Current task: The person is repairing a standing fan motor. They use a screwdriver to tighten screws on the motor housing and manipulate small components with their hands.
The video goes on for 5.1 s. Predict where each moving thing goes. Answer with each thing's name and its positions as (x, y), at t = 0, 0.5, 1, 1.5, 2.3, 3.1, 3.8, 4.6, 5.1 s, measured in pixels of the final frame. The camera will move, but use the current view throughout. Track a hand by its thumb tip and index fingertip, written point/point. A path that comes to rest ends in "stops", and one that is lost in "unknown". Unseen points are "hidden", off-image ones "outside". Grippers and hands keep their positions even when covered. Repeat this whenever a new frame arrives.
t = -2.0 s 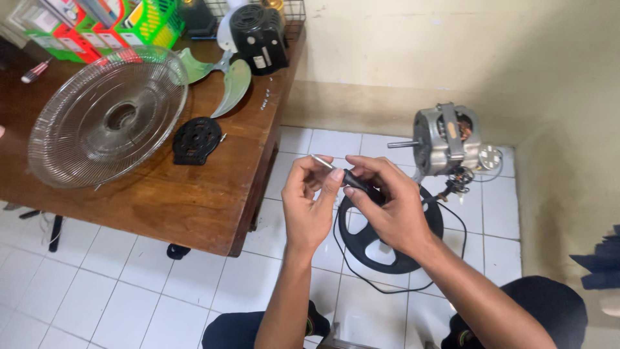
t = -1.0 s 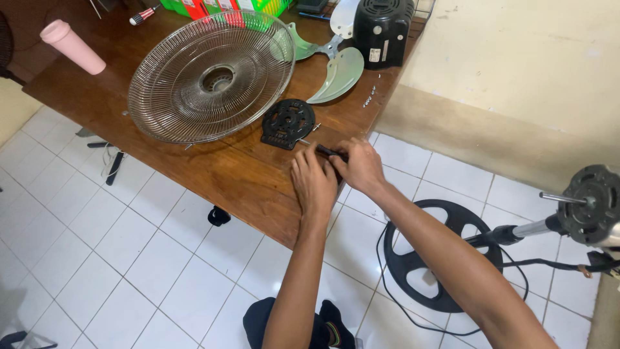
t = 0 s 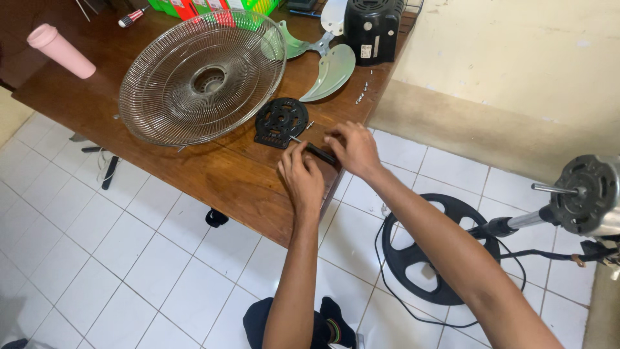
small metal bolt: (310, 125) (310, 125) (317, 124) (386, 177) outside outside outside outside outside
left hand: (307, 159)/(305, 144) (309, 159)/(303, 141) (304, 157)/(301, 144) (290, 154)/(281, 146) outside outside outside outside outside
right hand: (327, 141)/(329, 133) (313, 133)/(311, 120) (320, 127)/(324, 124) (380, 177)/(380, 173) outside outside outside outside outside

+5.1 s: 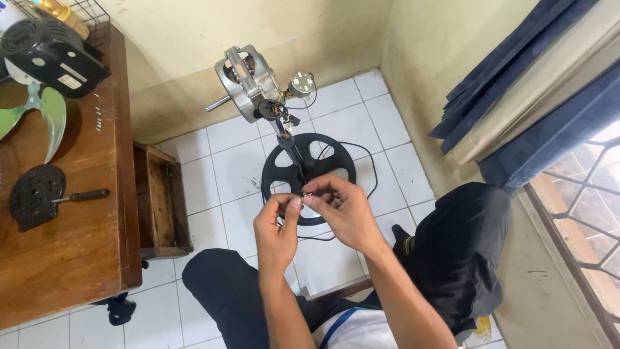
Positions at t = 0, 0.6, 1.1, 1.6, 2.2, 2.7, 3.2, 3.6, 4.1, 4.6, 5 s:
left hand: (297, 199)/(300, 203) (301, 199)/(306, 207) (313, 205)/(308, 200) (297, 201)/(300, 206) (295, 205)/(299, 207) (295, 204)/(301, 211) (298, 205)/(299, 205) stops
right hand: (306, 201)/(307, 192) (312, 198)/(313, 202) (316, 193)/(315, 200) (309, 204)/(307, 198) (307, 207)/(305, 198) (307, 206)/(306, 206) (306, 209)/(305, 200) (307, 201)/(306, 205) (307, 206)/(305, 202) stops

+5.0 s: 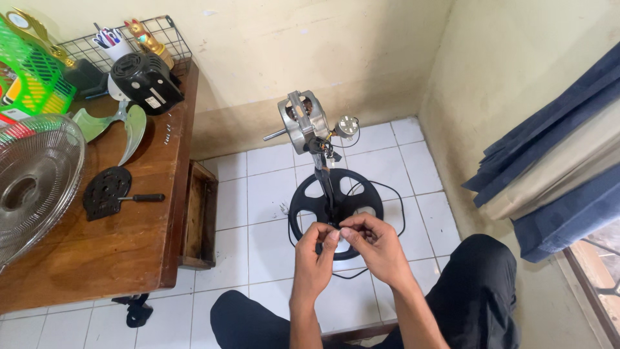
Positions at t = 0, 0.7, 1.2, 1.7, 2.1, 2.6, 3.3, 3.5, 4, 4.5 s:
small metal bolt: (339, 230) (338, 235) (338, 232) (336, 232) (335, 234) (336, 235) (335, 232) (335, 229) (326, 223) (325, 219)
left hand: (337, 231)/(337, 236) (335, 233)/(336, 240) (337, 234)/(335, 232) (331, 230)/(337, 244) (329, 234)/(331, 236) (332, 235)/(331, 237) (329, 231)/(330, 235) (329, 229)/(329, 232) (321, 222)/(321, 229) (323, 222)/(320, 219)
right hand: (344, 233)/(341, 229) (344, 234)/(341, 234) (345, 233)/(341, 223) (340, 235)/(337, 230) (340, 236)/(337, 228) (342, 231)/(335, 232) (343, 228)/(334, 233) (343, 226)/(337, 235) (332, 225)/(330, 222) (331, 221)/(328, 217)

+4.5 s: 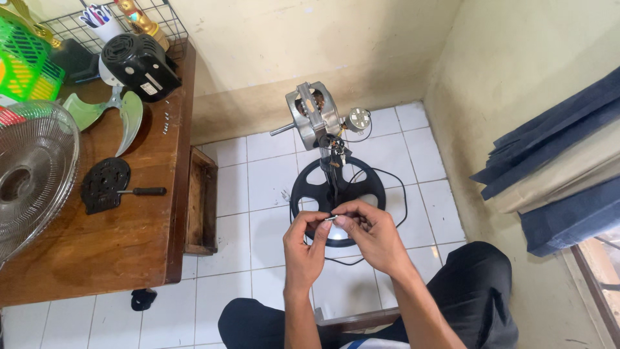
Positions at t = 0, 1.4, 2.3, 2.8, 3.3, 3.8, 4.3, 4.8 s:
small metal bolt: (331, 218) (333, 227) (341, 237) (336, 240) (338, 233) (334, 233) (343, 229) (335, 234)
left hand: (330, 221)/(327, 217) (335, 232)/(330, 221) (337, 238)/(336, 239) (339, 246)/(335, 236) (332, 226)/(331, 242) (325, 226)/(327, 242) (341, 235)/(338, 224) (326, 222)/(332, 246)
right hand: (338, 219)/(334, 215) (340, 226)/(338, 227) (346, 245)/(344, 237) (348, 239)/(344, 235) (347, 242)/(345, 232) (342, 237)/(340, 231) (350, 229)/(344, 224) (347, 239)/(343, 229)

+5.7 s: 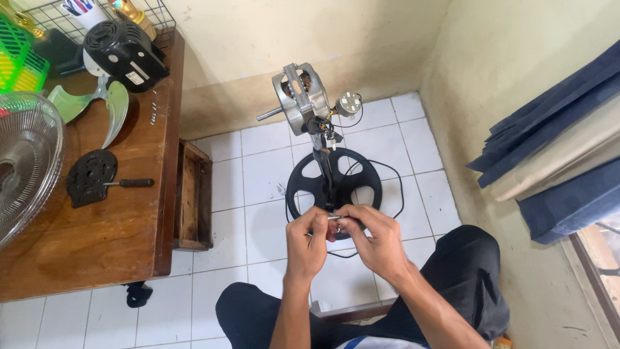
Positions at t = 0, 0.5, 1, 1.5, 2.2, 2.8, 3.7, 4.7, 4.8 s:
small metal bolt: (333, 217) (334, 218) (317, 211) (291, 156) (294, 136) (302, 139) hidden hidden hidden
left hand: (323, 210)/(332, 226) (331, 218)/(331, 218) (306, 205)/(312, 225) (291, 160)/(291, 154) (294, 139)/(293, 136) (303, 136)/(300, 136) (315, 139)/(308, 130) (325, 146)/(308, 132) (326, 146)/(309, 132)
right hand: (342, 221)/(341, 211) (342, 221)/(341, 212) (346, 214)/(344, 205) (309, 105)/(305, 99) (302, 107)/(299, 99) (302, 109)/(299, 104) (345, 88)/(343, 87) (334, 122)/(331, 118) (338, 130)/(335, 123)

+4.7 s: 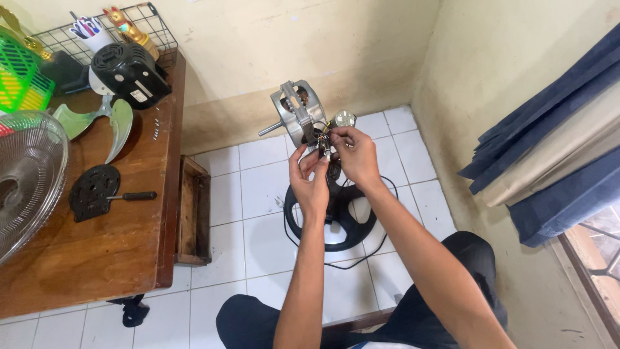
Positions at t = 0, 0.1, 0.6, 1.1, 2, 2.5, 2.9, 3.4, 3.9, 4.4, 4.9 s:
left hand: (324, 160)/(307, 147) (325, 160)/(308, 147) (322, 158)/(308, 145) (318, 157)/(307, 145) (314, 161)/(306, 147) (305, 161)/(305, 146) (301, 152)/(302, 144) (301, 147)/(305, 145) stops
right hand: (332, 136)/(330, 133) (336, 145)/(333, 138) (329, 145)/(327, 136) (327, 144)/(324, 139) (325, 145)/(322, 139) (324, 147)/(320, 141) stops

